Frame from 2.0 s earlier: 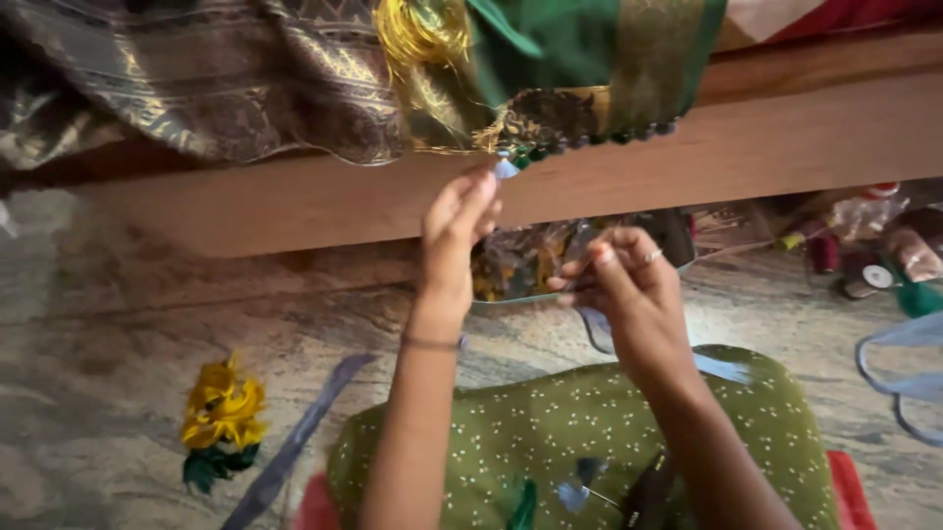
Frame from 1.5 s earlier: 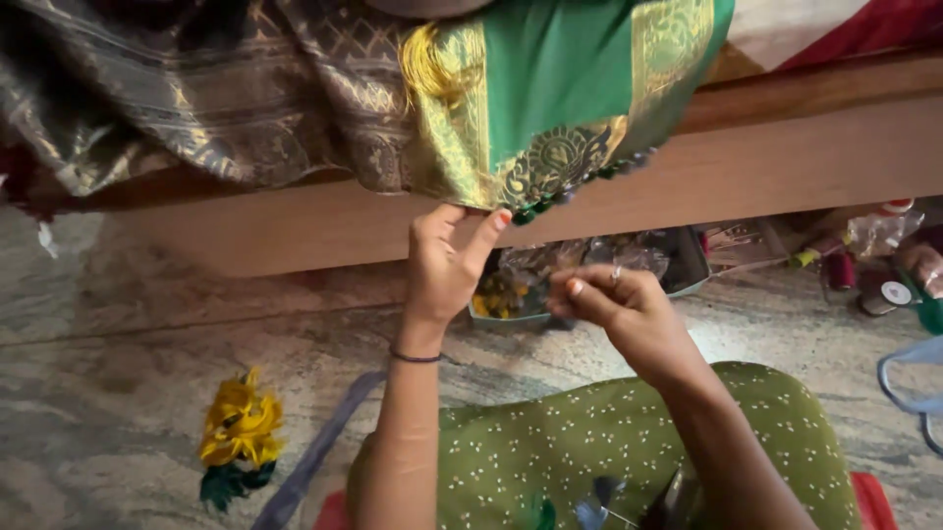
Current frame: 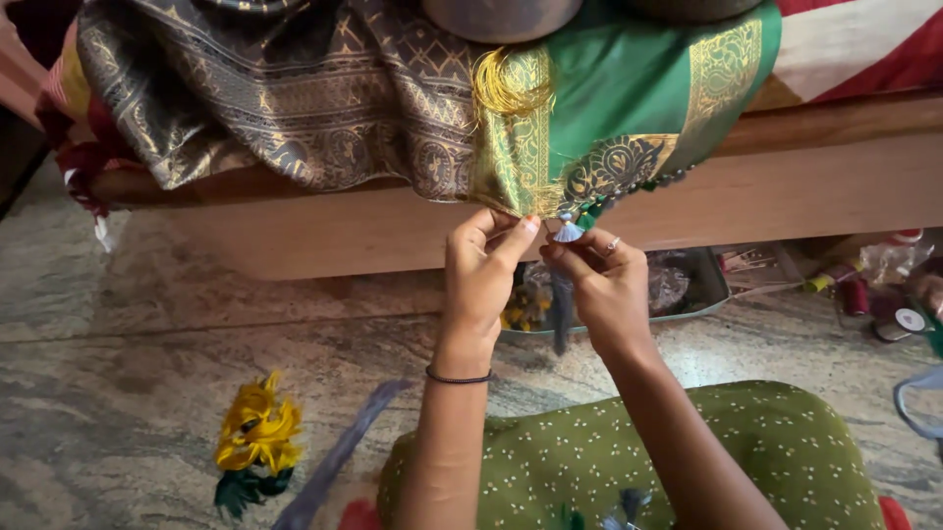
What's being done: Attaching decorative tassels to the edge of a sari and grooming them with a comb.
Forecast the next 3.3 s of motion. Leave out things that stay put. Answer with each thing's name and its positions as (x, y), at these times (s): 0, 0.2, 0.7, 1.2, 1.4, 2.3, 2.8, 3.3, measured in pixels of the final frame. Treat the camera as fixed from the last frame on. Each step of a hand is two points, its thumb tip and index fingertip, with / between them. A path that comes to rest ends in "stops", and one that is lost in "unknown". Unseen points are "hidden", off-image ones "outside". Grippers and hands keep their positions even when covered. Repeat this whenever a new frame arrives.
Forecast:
light blue thread bundle: (561, 309) (560, 314) (548, 305) (561, 318) (571, 316) (540, 297) (549, 249) (568, 283)
left hand: (533, 219)/(537, 218) (533, 221)/(537, 221) (535, 219)/(542, 218) (536, 218)/(545, 221) (537, 220)/(546, 226) (529, 191)/(546, 219) (523, 209)/(530, 212) (566, 202)/(581, 187)
right hand: (553, 249)/(552, 235) (554, 250)/(551, 241) (551, 240)/(546, 227) (551, 251)/(547, 246) (558, 252)/(553, 248) (543, 229)/(535, 222) (576, 215)/(562, 209) (579, 171)/(570, 165)

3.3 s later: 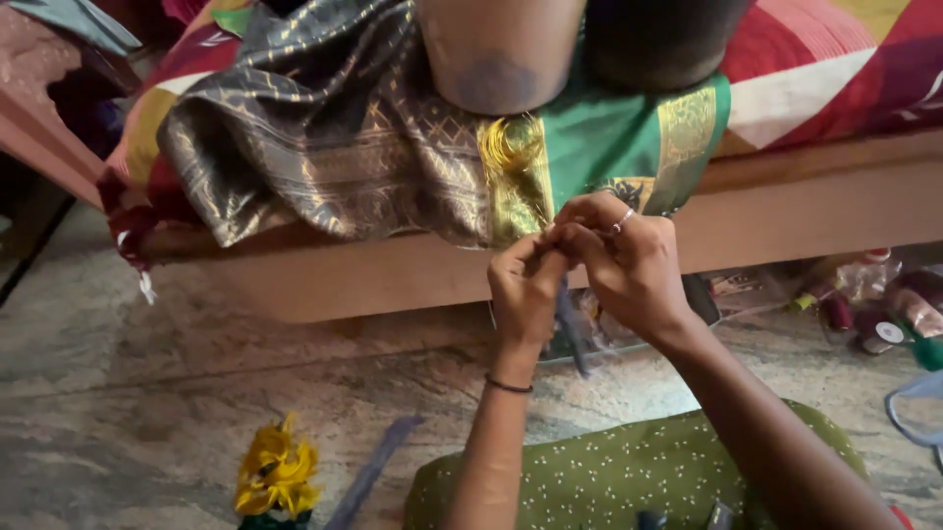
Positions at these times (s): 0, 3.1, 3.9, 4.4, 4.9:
light blue thread bundle: (569, 317) (605, 400) (546, 409) (594, 442) (578, 388)
left hand: (562, 247)/(573, 234) (544, 274)/(520, 278) (527, 286)/(522, 256) (536, 264)/(542, 261) (529, 274)/(540, 265)
right hand: (571, 225)/(564, 219) outside outside (579, 353)/(563, 331) (566, 312)/(557, 308)

